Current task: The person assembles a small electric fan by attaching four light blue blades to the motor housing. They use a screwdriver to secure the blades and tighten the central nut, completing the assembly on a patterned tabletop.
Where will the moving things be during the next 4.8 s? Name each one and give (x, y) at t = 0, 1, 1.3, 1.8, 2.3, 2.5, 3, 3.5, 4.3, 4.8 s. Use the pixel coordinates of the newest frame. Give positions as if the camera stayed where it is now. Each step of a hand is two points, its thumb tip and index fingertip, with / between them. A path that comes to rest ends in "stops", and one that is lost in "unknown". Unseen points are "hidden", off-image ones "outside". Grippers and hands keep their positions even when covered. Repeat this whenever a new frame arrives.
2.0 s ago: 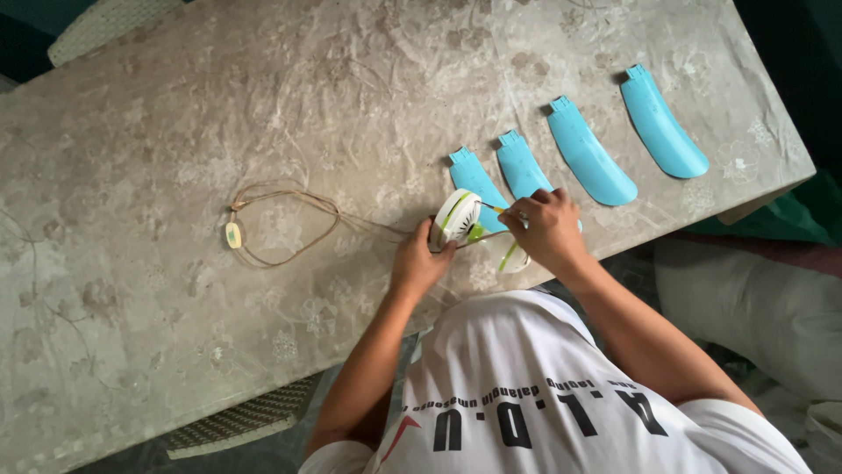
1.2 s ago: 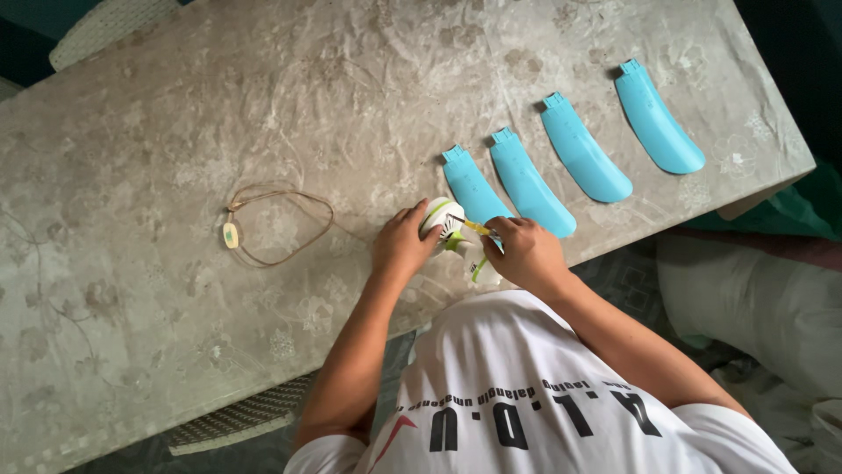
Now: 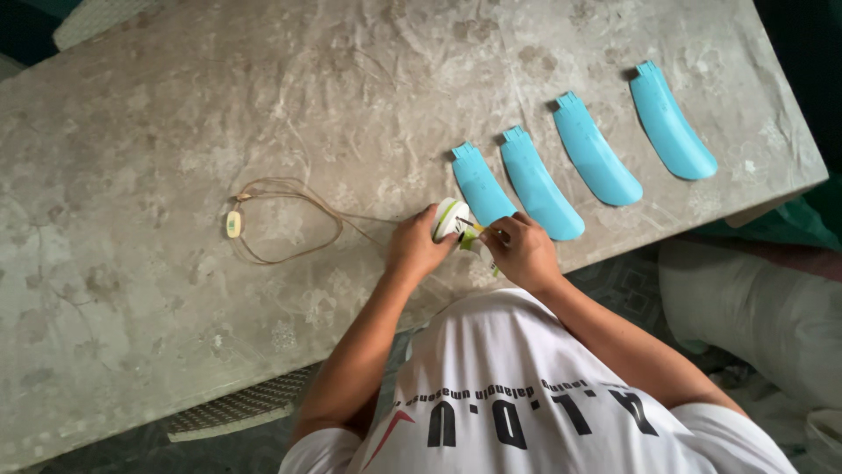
white and green fan motor with cord: (455, 224) (447, 215) (440, 218) (442, 217) (452, 215) (462, 223) (476, 230) (479, 232) (459, 223) (459, 223)
small yellow screwdriver: (480, 229) (465, 221) (452, 228) (451, 224) (468, 216) (486, 218) (569, 211) (551, 221) (492, 193) (420, 178)
left hand: (456, 232)/(437, 201) (449, 225)/(433, 195) (443, 225)/(429, 196) (442, 225)/(427, 193) (453, 227)/(432, 198) (461, 232)/(434, 206) (454, 217)/(454, 212) (470, 255)/(442, 231) (375, 225)/(373, 217) (364, 257)/(355, 241)
right hand: (483, 236)/(490, 231) (481, 224)/(486, 222) (466, 230)/(478, 210) (468, 226)/(472, 215) (475, 225)/(478, 220) (489, 207)/(502, 217) (565, 195)/(570, 209) (544, 221)/(543, 209) (500, 191)/(497, 182) (436, 189)/(427, 165)

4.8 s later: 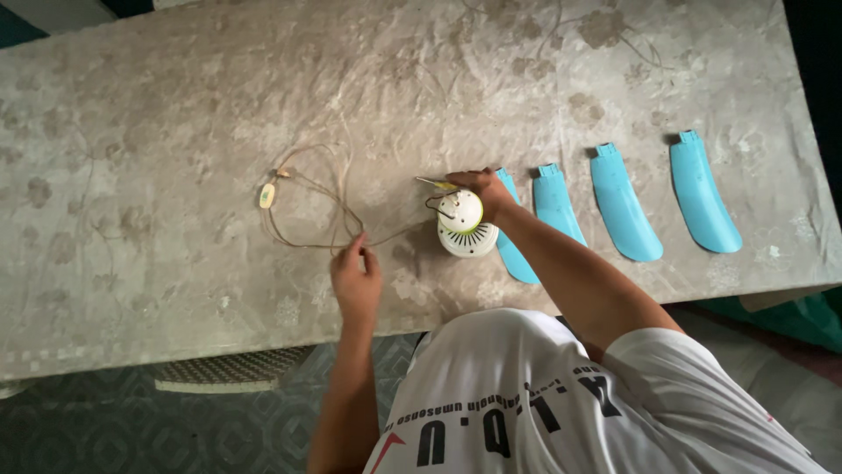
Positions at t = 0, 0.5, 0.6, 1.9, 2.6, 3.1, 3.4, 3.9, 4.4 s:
white and green fan motor with cord: (466, 222) (488, 225) (490, 222) (480, 233) (439, 199) (423, 203) (438, 210) (497, 217) (567, 227)
small yellow screwdriver: (441, 184) (464, 174) stops
light blue fan blade: (514, 234) (514, 234) (520, 216) (538, 237) (542, 275) (530, 275) (547, 273) (596, 260) (645, 264)
left hand: (369, 249)/(364, 233) (477, 263)/(454, 234) (489, 256)/(460, 222) (476, 237)/(463, 220) (445, 203)/(435, 189) (433, 213)/(428, 183) (446, 221)/(443, 196) (485, 224)/(476, 193) (537, 227)/(521, 204)
right hand: (450, 201)/(447, 177) (520, 270)/(543, 222) (519, 273)/(543, 224) (537, 250)/(554, 212) (543, 275)/(543, 238) (520, 276)/(513, 234) (531, 273)/(520, 233) (581, 258)/(566, 228) (570, 241)/(572, 232)

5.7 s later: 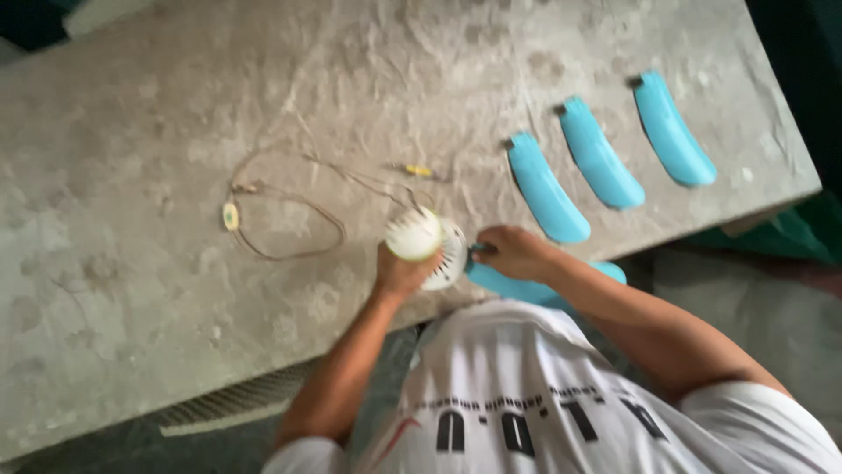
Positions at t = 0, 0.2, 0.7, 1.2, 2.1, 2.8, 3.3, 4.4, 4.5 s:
white and green fan motor with cord: (425, 245) (422, 249) (411, 241) (412, 233) (451, 236) (441, 238) (433, 223) (425, 216) (427, 215)
light blue fan blade: (538, 286) (529, 295) (528, 307) (559, 238) (521, 176) (521, 176) (500, 189) (478, 157) (480, 157)
light blue fan blade: (545, 191) (545, 191) (545, 191) (545, 191) (571, 182) (600, 205) (548, 216) (514, 253) (518, 253)
left hand: (441, 250)/(437, 234) (434, 248)/(423, 221) (426, 249)/(412, 218) (428, 234)/(419, 218) (455, 272)/(415, 244) (440, 263)/(410, 252) (435, 241)/(425, 212) (441, 222)/(411, 202) (444, 221)/(416, 195)
right hand: (476, 255)/(483, 251) (467, 254)/(472, 251) (465, 259)/(471, 259) (471, 225)/(473, 205) (578, 215)/(596, 174) (580, 201)/(610, 176) (541, 216)/(549, 205) (488, 227)/(498, 214) (486, 231)/(495, 217)

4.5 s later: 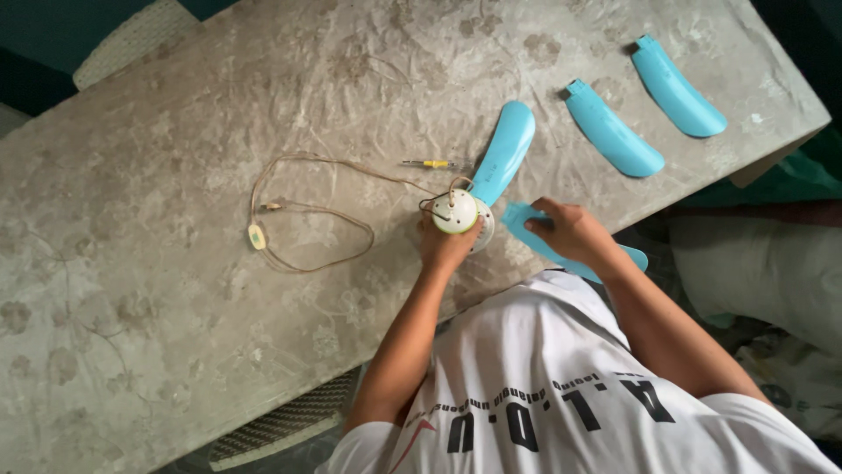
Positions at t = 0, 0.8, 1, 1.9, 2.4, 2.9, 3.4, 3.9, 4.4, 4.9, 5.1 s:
white and green fan motor with cord: (460, 217) (455, 204) (460, 201) (450, 211) (451, 221) (460, 221) (472, 223) (484, 231) (498, 227) (481, 219) (464, 226)
light blue fan blade: (505, 150) (520, 85) (521, 72) (486, 77) (474, 72) (494, 70) (510, 64) (519, 59) (530, 59) (503, 102) (448, 132)
light blue fan blade: (566, 244) (605, 223) (628, 211) (620, 209) (613, 212) (603, 226) (602, 237) (608, 246) (594, 253) (596, 243) (555, 205)
left hand: (479, 221)/(446, 199) (476, 194)/(461, 185) (484, 188)/(471, 174) (485, 193)/(454, 179) (491, 203)/(453, 188) (501, 205)/(451, 185) (511, 203)/(476, 178) (530, 217)/(482, 167) (523, 218)/(501, 161) (512, 214)/(475, 177) (494, 213)/(458, 201)
right hand: (528, 226)/(534, 210) (557, 216)/(550, 191) (575, 212)/(568, 182) (566, 214)/(554, 181) (551, 221)/(545, 196) (549, 225)/(545, 208) (546, 224)/(544, 209) (558, 227)/(557, 216) (547, 225)/(547, 216) (543, 226)/(540, 212) (574, 194)/(573, 163)

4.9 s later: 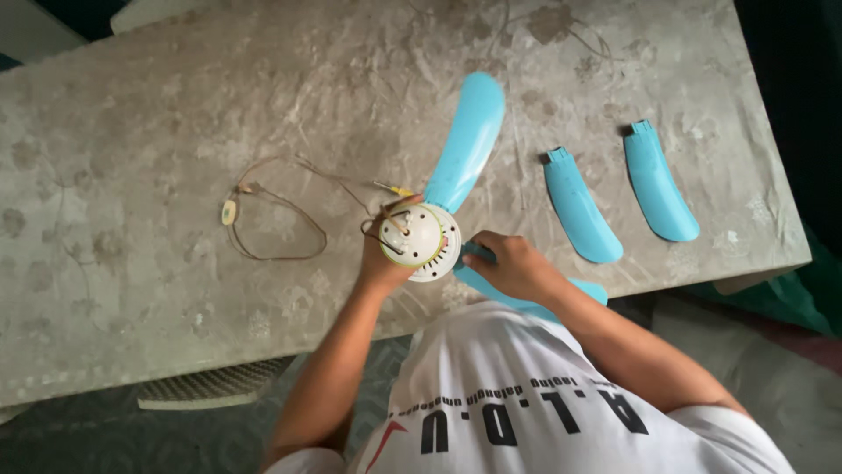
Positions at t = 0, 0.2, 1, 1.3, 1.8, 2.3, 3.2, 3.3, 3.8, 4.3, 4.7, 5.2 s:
white and green fan motor with cord: (420, 240) (413, 243) (450, 250) (445, 248) (445, 248) (432, 243) (390, 202) (396, 202) (395, 212) (374, 205) (377, 211) (368, 214)
light blue fan blade: (470, 142) (423, 156) (421, 167) (421, 167) (421, 167) (406, 167) (401, 143) (390, 150) (338, 155) (310, 147) (309, 139) (300, 143)
light blue fan blade: (526, 294) (505, 249) (534, 221) (534, 221) (534, 221) (518, 219) (539, 116) (528, 112) (498, 119) (473, 116) (478, 121) (468, 109)
light blue fan blade: (580, 209) (580, 209) (586, 183) (606, 199) (574, 247) (512, 295) (510, 307) (507, 299) (487, 307) (443, 295) (429, 301) (442, 300)
left hand: (443, 243)/(419, 201) (438, 239)/(411, 219) (454, 270)/(423, 241) (428, 279)/(421, 269) (424, 288)/(412, 261) (442, 266)/(424, 218) (394, 211)/(394, 187) (400, 210)/(398, 190) (412, 219)/(398, 201) (391, 214)/(377, 195) (393, 218)/(372, 198) (391, 220)/(369, 194)
right hand: (470, 262)/(473, 249) (508, 241)/(513, 213) (584, 232)/(609, 196) (594, 228)/(629, 198) (577, 262)/(585, 241) (527, 284)/(536, 278) (507, 290)/(520, 276) (503, 288)/(522, 281) (468, 276)/(468, 244) (435, 269)/(440, 235) (425, 270)/(435, 238) (433, 267)/(439, 232)

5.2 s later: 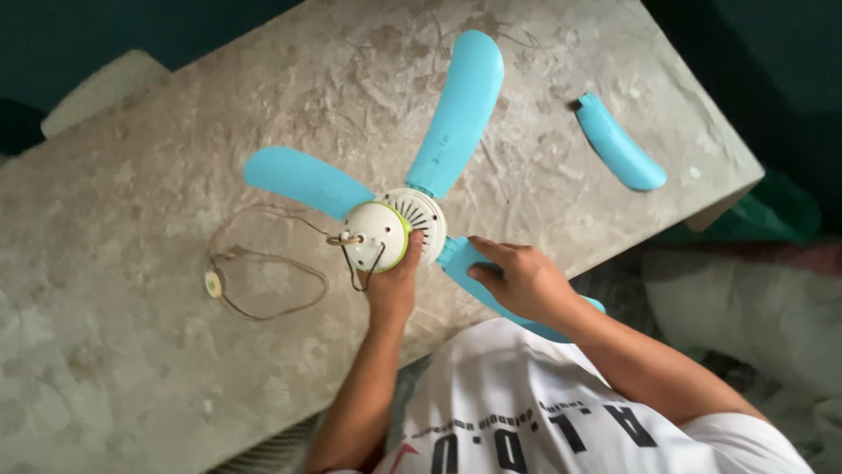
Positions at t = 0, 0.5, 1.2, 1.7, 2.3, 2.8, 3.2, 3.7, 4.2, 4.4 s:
white and green fan motor with cord: (392, 233) (464, 195) (513, 228) (451, 224) (440, 191) (443, 200) (460, 220) (471, 199) (478, 187) (482, 183)
light blue fan blade: (307, 179) (371, 145) (445, 192) (369, 178) (379, 98) (376, 120) (382, 173) (421, 134) stops
light blue fan blade: (459, 115) (530, 80) (551, 128) (478, 129) (475, 77) (468, 89) (480, 124) (534, 86) stops
light blue fan blade: (510, 291) (616, 243) (612, 251) (542, 243) (535, 205) (539, 215) (553, 233) (575, 213) stops
light blue fan blade: (618, 146) (618, 146) (618, 146) (618, 146) (618, 146) (618, 146) (618, 146) (618, 146) (619, 106) (627, 122)
left hand: (419, 232)/(390, 213) (496, 204)/(482, 187) (529, 252)/(486, 210) (473, 237)/(458, 191) (466, 202)/(456, 170) (466, 208)/(457, 181) (482, 237)/(459, 196) (481, 239)/(448, 205) (489, 216)/(454, 193) (494, 205)/(459, 179)
right hand: (473, 268)/(470, 233) (547, 232)/(538, 200) (557, 233)/(552, 226) (493, 234)/(501, 235) (477, 219)/(480, 219) (477, 224)/(480, 224) (490, 237)/(494, 235) (593, 162)/(601, 133) (626, 144)/(649, 101) (634, 153)/(666, 105)

